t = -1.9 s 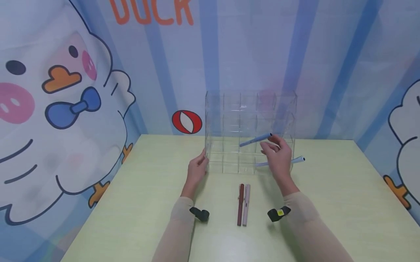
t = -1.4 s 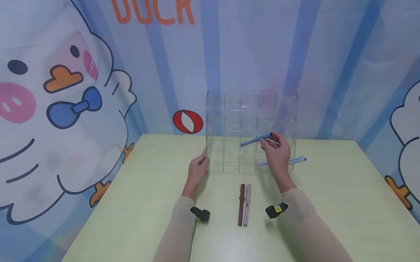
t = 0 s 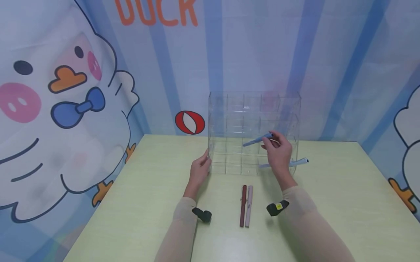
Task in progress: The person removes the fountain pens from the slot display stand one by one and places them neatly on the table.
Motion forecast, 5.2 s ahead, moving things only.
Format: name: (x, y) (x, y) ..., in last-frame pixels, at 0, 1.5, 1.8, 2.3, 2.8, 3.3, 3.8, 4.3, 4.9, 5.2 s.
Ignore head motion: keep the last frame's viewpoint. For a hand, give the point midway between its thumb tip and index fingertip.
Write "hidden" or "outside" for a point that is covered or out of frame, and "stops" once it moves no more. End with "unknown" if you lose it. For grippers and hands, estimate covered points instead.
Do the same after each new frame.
medium blue fountain pen: (258, 140) (279, 139) (279, 141) (280, 151) (277, 161) (277, 164) (272, 176) (268, 187) (266, 198) (264, 201)
right hand: (261, 134) (287, 134) (289, 136) (287, 138) (283, 146) (281, 148) (270, 156) (265, 165) (261, 175) (259, 178)

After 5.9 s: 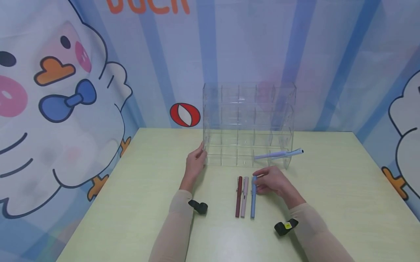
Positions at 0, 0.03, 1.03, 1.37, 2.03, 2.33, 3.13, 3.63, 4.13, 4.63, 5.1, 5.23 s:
right hand: (249, 175) (249, 175) (247, 176) (248, 176) (249, 177) (249, 177) (250, 177) (250, 177) (253, 170) (263, 150) (279, 143) (284, 142)

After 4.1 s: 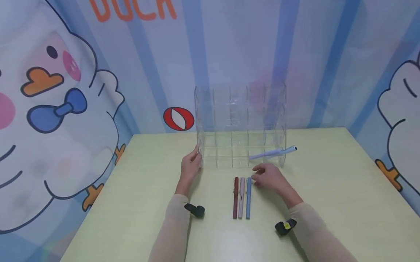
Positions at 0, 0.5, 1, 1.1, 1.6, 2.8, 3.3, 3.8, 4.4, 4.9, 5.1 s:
pale blue fountain pen: (283, 152) (283, 152) (283, 152) (283, 152) (283, 152) (283, 152) (283, 151) (284, 150) (290, 144) (296, 141) (297, 140)
right hand: (249, 170) (257, 149) (273, 142) (277, 140) (286, 138) (285, 143) (283, 145) (284, 143) (292, 137) (297, 134) (299, 133)

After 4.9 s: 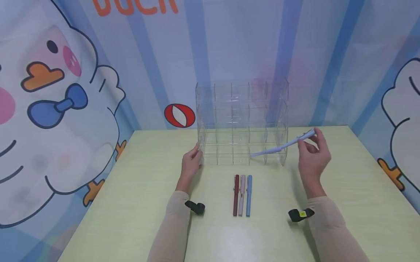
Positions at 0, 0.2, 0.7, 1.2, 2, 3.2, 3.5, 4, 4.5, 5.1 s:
pale blue fountain pen: (297, 140) (299, 139) (304, 137) (304, 136) (287, 153) (275, 188) (269, 191) (263, 193) (259, 194) (257, 196)
right hand: (298, 133) (301, 131) (307, 129) (307, 127) (284, 138) (266, 168) (262, 172) (257, 175) (253, 177) (252, 178)

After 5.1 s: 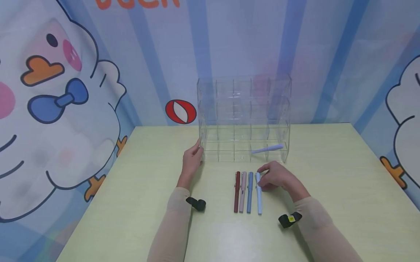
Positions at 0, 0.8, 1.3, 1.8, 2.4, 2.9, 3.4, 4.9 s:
right hand: (253, 175) (253, 174) (254, 173) (257, 169) (263, 160) (268, 152) (273, 144) (271, 142)

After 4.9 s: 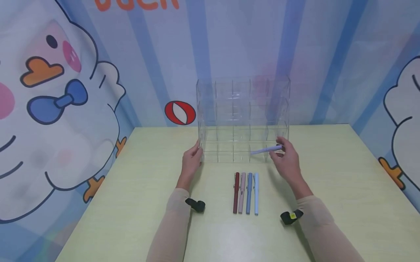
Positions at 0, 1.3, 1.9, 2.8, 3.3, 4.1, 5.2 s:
lavender fountain pen: (267, 149) (267, 148) (273, 142) (288, 138) (290, 143) (289, 156) (278, 184)
right hand: (270, 143) (269, 143) (275, 137) (291, 127) (292, 127) (287, 139) (271, 165)

